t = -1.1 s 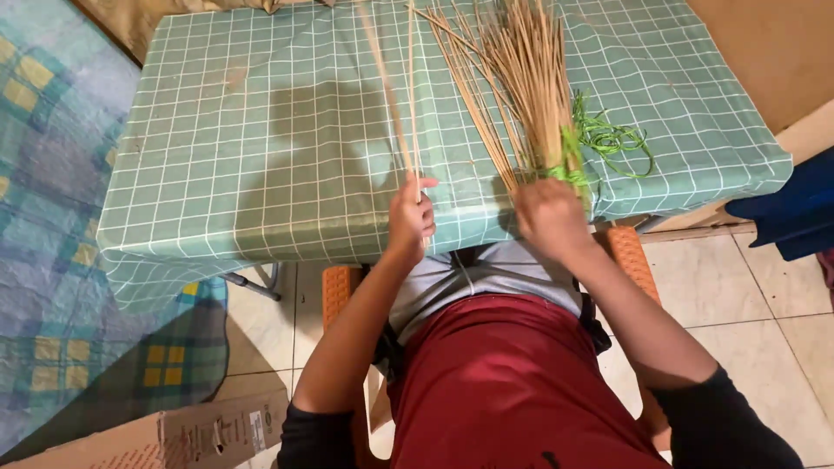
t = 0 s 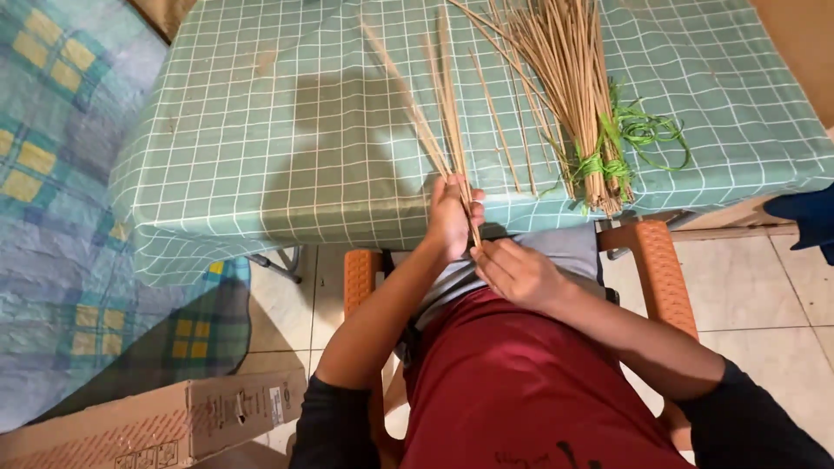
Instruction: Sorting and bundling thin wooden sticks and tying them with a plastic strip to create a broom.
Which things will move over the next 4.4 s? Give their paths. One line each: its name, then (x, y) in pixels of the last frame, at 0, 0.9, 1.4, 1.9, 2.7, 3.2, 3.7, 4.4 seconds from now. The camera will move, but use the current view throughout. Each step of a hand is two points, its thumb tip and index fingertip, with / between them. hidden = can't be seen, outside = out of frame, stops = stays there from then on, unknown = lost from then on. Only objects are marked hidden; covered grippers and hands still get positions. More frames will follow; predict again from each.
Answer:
small bunch of thin wooden sticks: (433, 137) (438, 107) (425, 99) (421, 103) (453, 109) (449, 111) (439, 105) (454, 125)
single thin wooden stick: (523, 130) (523, 130) (523, 130) (503, 125) hidden hidden hidden hidden
few loose wooden sticks: hidden hidden hidden hidden (537, 113) (537, 113) (529, 118) (472, 148)
left hand: (449, 178)/(460, 179) (455, 160)/(472, 190) (439, 160)/(455, 186) (447, 160)/(470, 181) (450, 166)/(477, 195) (445, 161)/(465, 193) (441, 162)/(461, 190) (473, 175)/(480, 189)
right hand: (476, 263)/(477, 257) (481, 262)/(491, 232) (528, 210)/(510, 179) (510, 226)/(507, 217) (480, 244)/(483, 229) (564, 192)/(559, 167) (555, 186)/(558, 190) (481, 282)/(475, 274)

